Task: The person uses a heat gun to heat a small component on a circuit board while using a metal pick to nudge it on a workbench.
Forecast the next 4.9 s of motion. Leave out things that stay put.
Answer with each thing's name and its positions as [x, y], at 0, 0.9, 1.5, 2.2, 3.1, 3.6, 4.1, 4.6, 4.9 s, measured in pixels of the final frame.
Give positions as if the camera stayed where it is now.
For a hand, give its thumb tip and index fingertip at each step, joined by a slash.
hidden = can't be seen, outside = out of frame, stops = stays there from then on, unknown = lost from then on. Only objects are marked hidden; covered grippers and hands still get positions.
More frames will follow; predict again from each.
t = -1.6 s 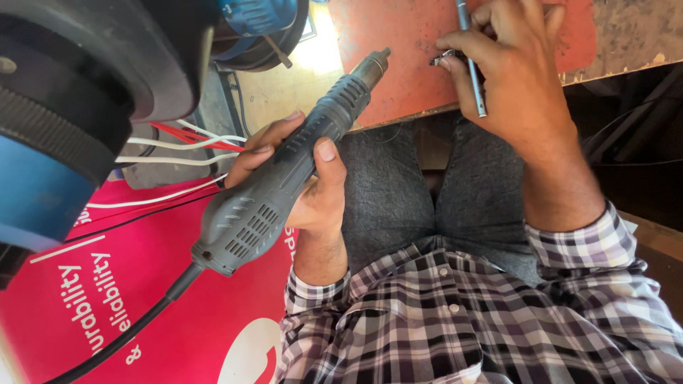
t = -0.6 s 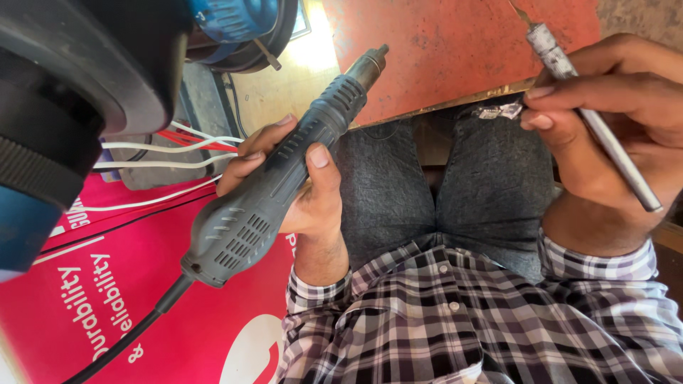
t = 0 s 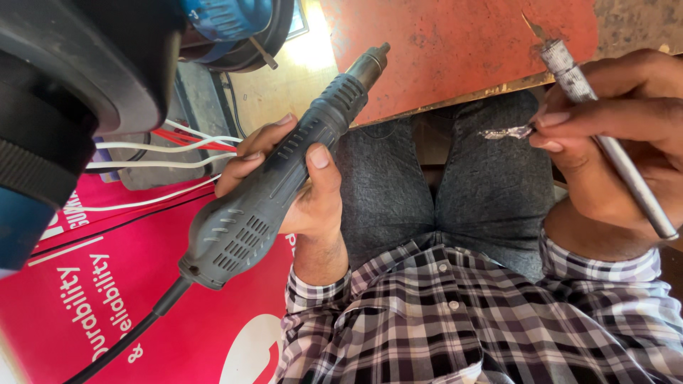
grey heat gun: [277, 174] [281, 175] [282, 175] [280, 178] [343, 125] [348, 125] [287, 174] [273, 182] [272, 182]
metal pick: [606, 139] [617, 155] [621, 172] [509, 93] [539, 65] [539, 65] [529, 76] stops
small circuit board: [507, 132] [517, 154] [518, 165] [454, 77] [450, 58] stops
left hand: [318, 146]/[254, 156] [321, 148]/[258, 158] [323, 149]/[260, 159] [322, 150]/[259, 161] [413, 94]/[359, 83] [413, 97]/[361, 84] [335, 136]/[270, 140] [307, 148]/[248, 158] [307, 148]/[248, 158]
right hand: [543, 137]/[551, 124] [553, 149]/[557, 143] [547, 169]/[557, 157] [483, 78]/[481, 65] [514, 34]/[495, 37] [512, 37]/[493, 37] [499, 54]/[490, 52] [507, 50]/[497, 59] [506, 49]/[496, 59]

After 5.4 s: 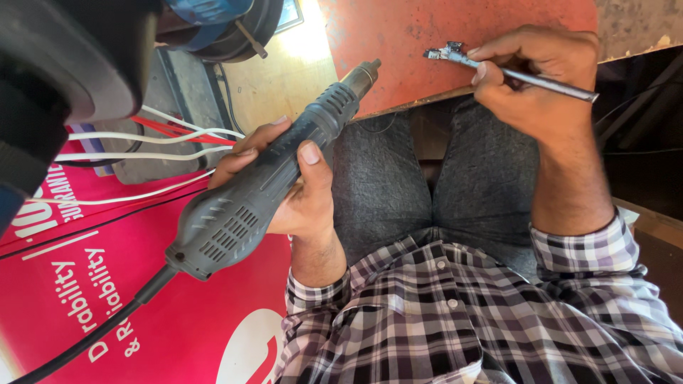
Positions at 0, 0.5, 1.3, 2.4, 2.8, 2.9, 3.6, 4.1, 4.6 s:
grey heat gun: [270, 175] [270, 175] [272, 177] [268, 181] [266, 183] [265, 181] [262, 187] [263, 189] [265, 194]
metal pick: [516, 76] [537, 69] [537, 70] [479, 60] [514, 63] [531, 72] [584, 125] [599, 145] [545, 72]
small circuit board: [443, 51] [443, 51] [443, 51] [449, 50] [461, 58] [467, 68] [497, 132] [507, 151] [480, 62]
left hand: [306, 144]/[245, 153] [308, 143]/[246, 152] [310, 143]/[248, 153] [303, 148]/[244, 157] [302, 148]/[241, 160] [301, 149]/[241, 161] [300, 153]/[240, 163] [298, 154]/[238, 166] [293, 166]/[234, 177]
right hand: [486, 56]/[485, 51] [506, 38]/[496, 53] [510, 36]/[495, 39] [462, 66]/[468, 44] [482, 55]/[483, 44] [488, 64]/[490, 46] [527, 122]/[537, 107] [538, 160]/[538, 138] [498, 59]/[502, 43]

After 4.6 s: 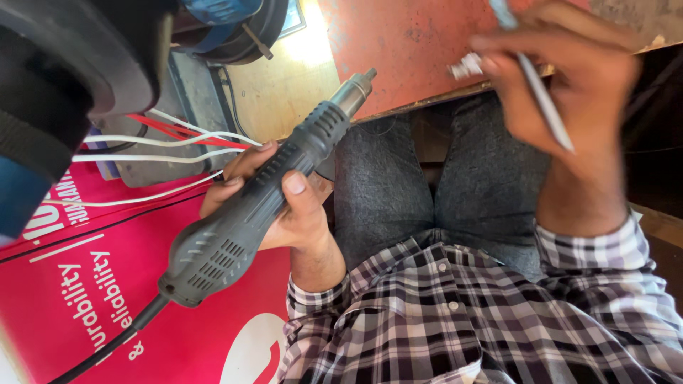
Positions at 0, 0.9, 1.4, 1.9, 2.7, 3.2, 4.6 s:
grey heat gun: [263, 199] [249, 223] [254, 226] [260, 219] stops
small circuit board: [467, 66] [437, 72] stops
brass padlock: hidden hidden hidden hidden [462, 25] [458, 38] [463, 38]
left hand: [290, 171]/[232, 183] [274, 208]/[219, 210] [286, 204]/[225, 209] [296, 195]/[237, 204] [306, 198]/[245, 204] [305, 197]/[241, 206] [299, 201]/[240, 206]

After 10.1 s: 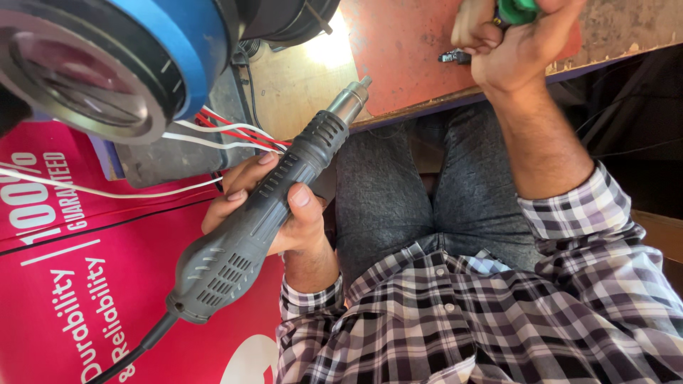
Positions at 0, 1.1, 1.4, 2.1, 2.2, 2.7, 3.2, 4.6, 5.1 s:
grey heat gun: [260, 209] [262, 207] [259, 207] [262, 204] [263, 201] [276, 195] [303, 184] [337, 160] [343, 159]
flux syringe with green plunger: [512, 13] [508, 14] [549, 29] hidden hidden hidden hidden hidden hidden
left hand: [297, 185]/[237, 194] [299, 181]/[239, 190] [294, 182]/[234, 194] [301, 174]/[237, 183] [302, 171]/[240, 179] [315, 168]/[259, 170] [344, 169]/[293, 160] outside outside
right hand: outside/[497, 48] outside/[491, 51] [545, 23]/[480, 23] outside [536, 23]/outside [484, 88]/[490, 28] [417, 214]/[418, 169] [358, 180]/[350, 134] [361, 178]/[351, 131]

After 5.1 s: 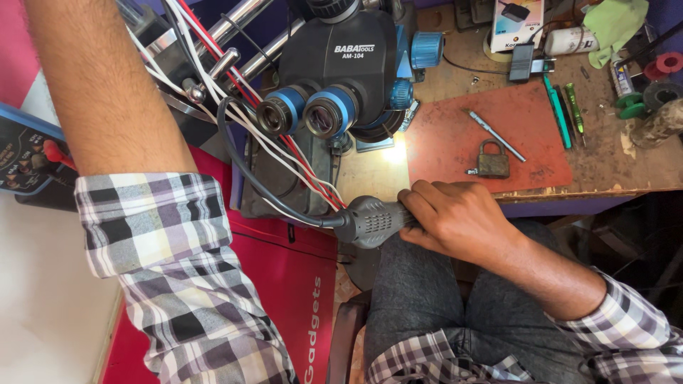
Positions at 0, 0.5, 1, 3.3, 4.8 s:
grey heat gun: [397, 218] [397, 220] [397, 215] [359, 197] [355, 199]
left hand: [133, 56]/[142, 69] [140, 75]/[144, 85] [152, 84]/[151, 92] [412, 189]/[383, 172] [408, 187]/[379, 171]
right hand: [407, 236]/[408, 197] [407, 240]/[408, 200] [406, 232]/[417, 201] [510, 167]/[511, 141] [481, 175]/[479, 165]

